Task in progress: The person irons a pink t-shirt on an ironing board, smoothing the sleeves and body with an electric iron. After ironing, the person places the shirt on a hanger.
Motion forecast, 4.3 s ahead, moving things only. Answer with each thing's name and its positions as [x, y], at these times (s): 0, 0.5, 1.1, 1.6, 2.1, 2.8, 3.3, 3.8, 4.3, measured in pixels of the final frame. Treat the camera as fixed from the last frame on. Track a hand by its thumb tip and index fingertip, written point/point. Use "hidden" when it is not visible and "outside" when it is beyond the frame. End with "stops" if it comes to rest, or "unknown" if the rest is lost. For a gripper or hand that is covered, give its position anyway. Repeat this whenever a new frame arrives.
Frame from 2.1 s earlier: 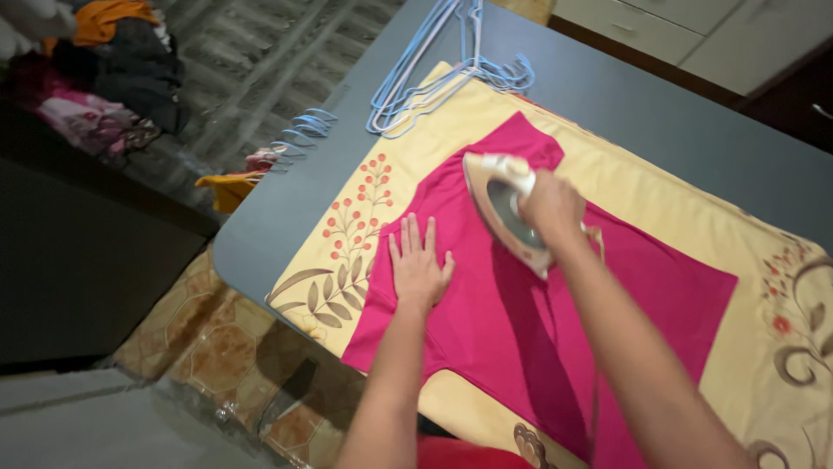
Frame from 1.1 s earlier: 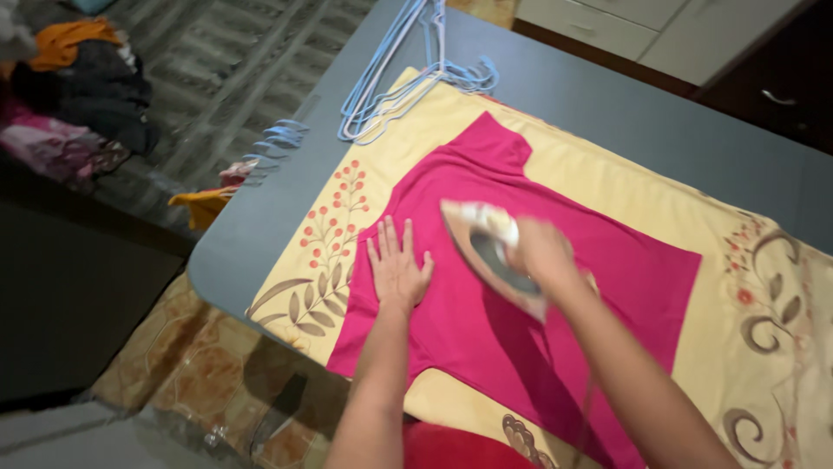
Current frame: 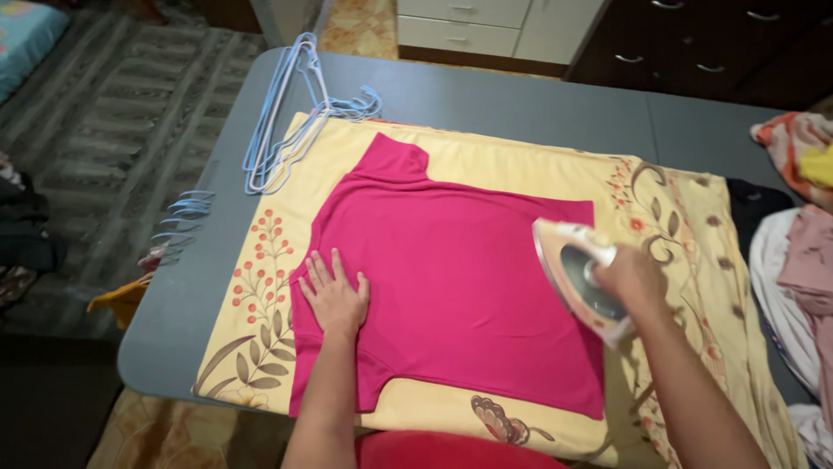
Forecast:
pink t-shirt: [449, 287] [449, 287] [449, 287] [456, 282] [487, 287] [485, 335] outside outside [109, 458]
white electric iron: [582, 278] [537, 390] [603, 392] [703, 222] [666, 248] [666, 248] hidden hidden hidden
left hand: [360, 274]/[330, 248] [361, 269]/[331, 242] [363, 271]/[338, 243] [330, 269]/[302, 255] [408, 308]/[394, 280] [358, 319]/[340, 278] outside outside outside
right hand: [597, 268]/[610, 257] [555, 387]/[551, 370] [611, 390]/[619, 374] [687, 239]/[705, 242] [643, 296]/[682, 300] [368, 372]/[349, 354] outside [169, 451]/[140, 464] [185, 424]/[169, 436]

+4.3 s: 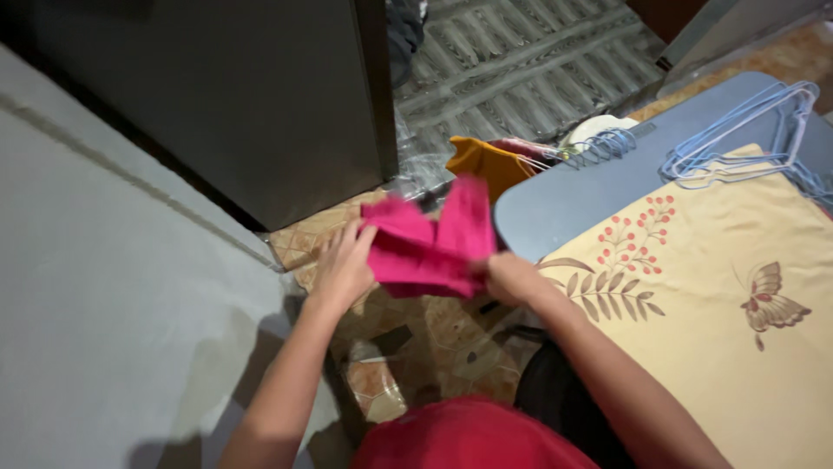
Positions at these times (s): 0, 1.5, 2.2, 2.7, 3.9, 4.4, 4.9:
pink t-shirt: [427, 248] [540, 251] [553, 241] [491, 247] [399, 245] [405, 233] [397, 260]
white wire hanger: hidden [752, 148] [627, 326] [590, 303] [483, 297] [437, 258] [450, 261]
left hand: [368, 262]/[371, 226] [580, 197]/[595, 183] [546, 192]/[580, 171] [464, 214]/[506, 187] [403, 256]/[427, 213] [425, 264]/[453, 241] [423, 235]/[430, 235]
right hand: [487, 278]/[466, 273] [750, 171]/[746, 170] [688, 369]/[684, 391] [638, 258]/[643, 268] [465, 253]/[472, 264] [457, 257]/[450, 249] [460, 254]/[466, 248]

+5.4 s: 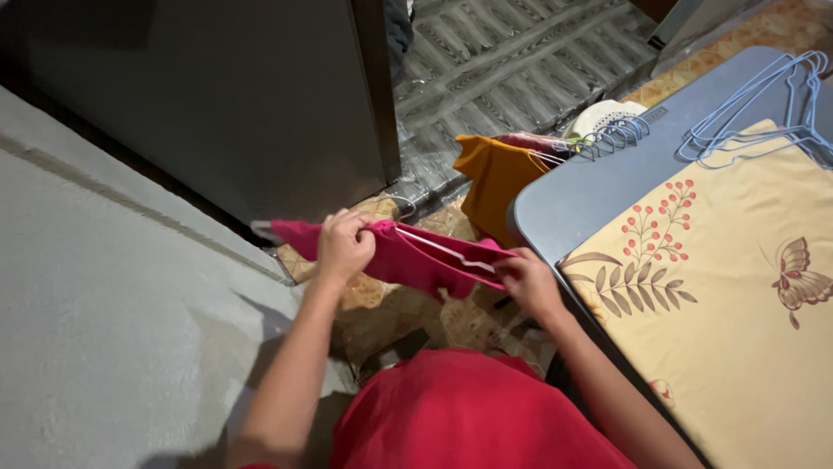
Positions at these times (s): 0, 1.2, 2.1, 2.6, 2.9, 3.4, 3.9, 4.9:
pink t-shirt: [397, 258] [490, 278] [535, 291] [509, 278] [489, 271] [408, 232] [387, 158] [485, 142]
white wire hanger: [404, 245] [503, 257] [538, 267] [510, 260] [474, 250] [405, 220] [407, 153] [512, 145]
left hand: [363, 228]/[374, 228] [409, 246]/[419, 229] [457, 231]/[472, 201] [482, 257]/[488, 257] [426, 250]/[429, 253] [374, 232]/[381, 226] [404, 208]/[408, 198] [435, 217]/[445, 209]
right hand: [509, 276]/[499, 263] [574, 306]/[576, 293] [603, 327]/[605, 315] [598, 305]/[601, 294] [595, 281]/[597, 266] [419, 173]/[409, 179] [395, 142]/[396, 152] [549, 157]/[543, 153]

